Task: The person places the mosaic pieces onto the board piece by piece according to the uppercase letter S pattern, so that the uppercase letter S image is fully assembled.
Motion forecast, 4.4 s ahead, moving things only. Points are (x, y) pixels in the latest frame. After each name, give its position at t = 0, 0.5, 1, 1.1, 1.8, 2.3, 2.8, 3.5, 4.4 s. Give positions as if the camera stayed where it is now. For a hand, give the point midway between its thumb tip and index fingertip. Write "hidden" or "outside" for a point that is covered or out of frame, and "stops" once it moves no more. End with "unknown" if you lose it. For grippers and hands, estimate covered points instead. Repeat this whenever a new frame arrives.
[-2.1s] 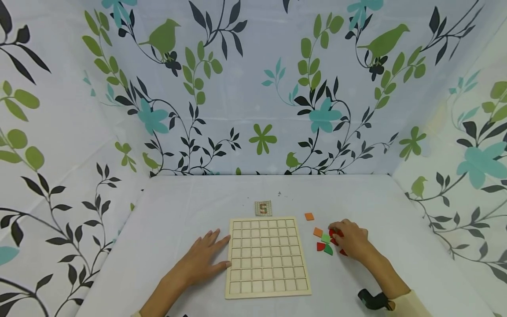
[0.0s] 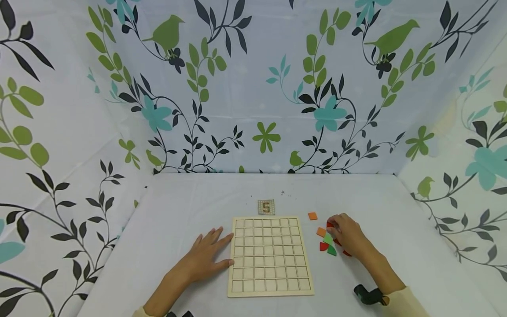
red quarter-circle tile: (330, 225) (293, 225) (278, 230) stops
orange square tile: hidden (351, 240) (351, 240) (351, 240) (351, 240) (351, 240) (352, 239) (347, 233) (276, 230)
right hand: (322, 227) (287, 226) (272, 233) (271, 234) (281, 232) (329, 229) (346, 238) (341, 233) (273, 229)

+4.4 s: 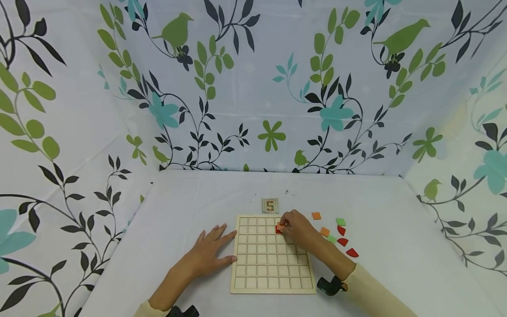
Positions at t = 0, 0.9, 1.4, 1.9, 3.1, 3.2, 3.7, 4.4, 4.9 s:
red quarter-circle tile: (341, 231) (341, 231) (340, 229) (340, 228) (325, 223) (318, 220) (269, 223) (261, 230) (261, 230)
right hand: (277, 227) (266, 231) (318, 224) (334, 230) (318, 224) (312, 221) (264, 224) (256, 231) (258, 232)

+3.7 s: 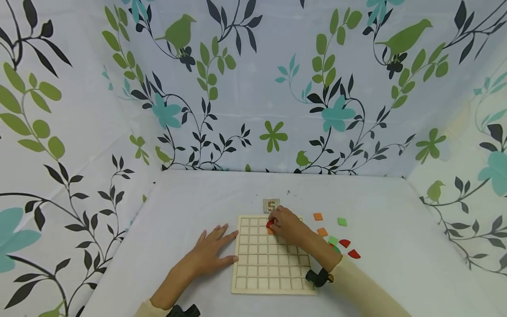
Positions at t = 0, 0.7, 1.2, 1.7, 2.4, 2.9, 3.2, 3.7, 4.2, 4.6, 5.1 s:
orange square tile: (318, 217) (318, 217) (318, 217) (318, 217) (317, 216) (310, 218) (304, 216) (270, 235) (262, 238) stops
right hand: (266, 224) (258, 232) (260, 233) (305, 213) (313, 216) (305, 218) (299, 217) (266, 236) (260, 242) (260, 242) (293, 237)

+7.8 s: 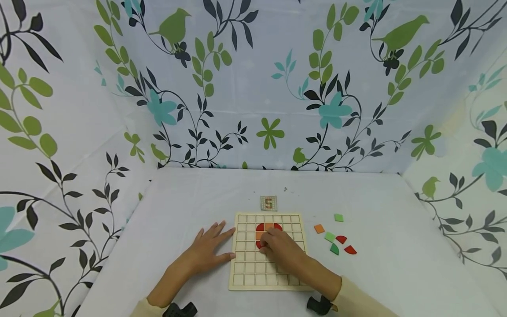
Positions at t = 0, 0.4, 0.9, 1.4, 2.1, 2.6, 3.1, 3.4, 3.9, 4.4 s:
orange square tile: (319, 229) (319, 229) (319, 229) (318, 228) (305, 229) (270, 243) stops
right hand: (257, 248) (257, 248) (309, 224) (312, 229) (300, 229) (268, 246) (265, 248) (275, 244) (325, 248) (322, 249)

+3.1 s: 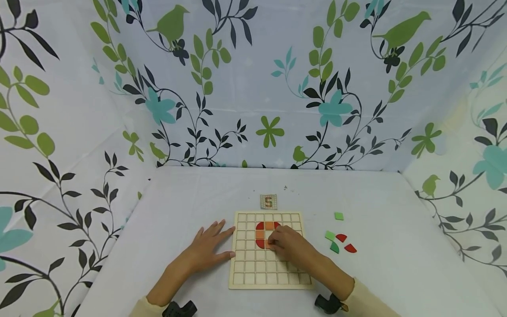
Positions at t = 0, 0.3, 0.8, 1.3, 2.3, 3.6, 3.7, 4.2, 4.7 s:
dark green quarter-circle tile: (334, 247) (334, 247) (335, 246) (327, 245) (323, 247) (280, 244) stops
right hand: (265, 246) (275, 242) (325, 246) (322, 248) (315, 249) (273, 248) (273, 248) (274, 246) (330, 215)

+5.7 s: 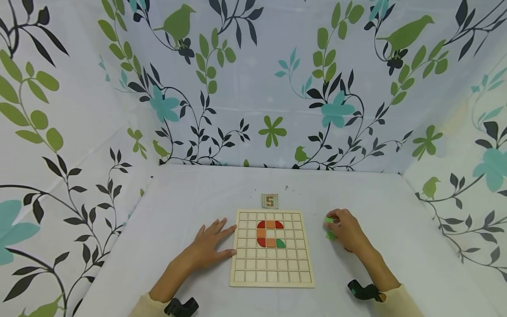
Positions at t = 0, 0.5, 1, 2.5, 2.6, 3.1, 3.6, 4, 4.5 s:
light green square tile: (329, 220) (291, 247) (281, 252) stops
red quarter-circle tile: (351, 248) (351, 248) (351, 248) (346, 248) (344, 246) (355, 256) (355, 255) (326, 256) (282, 265)
right hand: (321, 221) (285, 248) (278, 258) (338, 250) (337, 249) (353, 254) (348, 258) (319, 259) (278, 267)

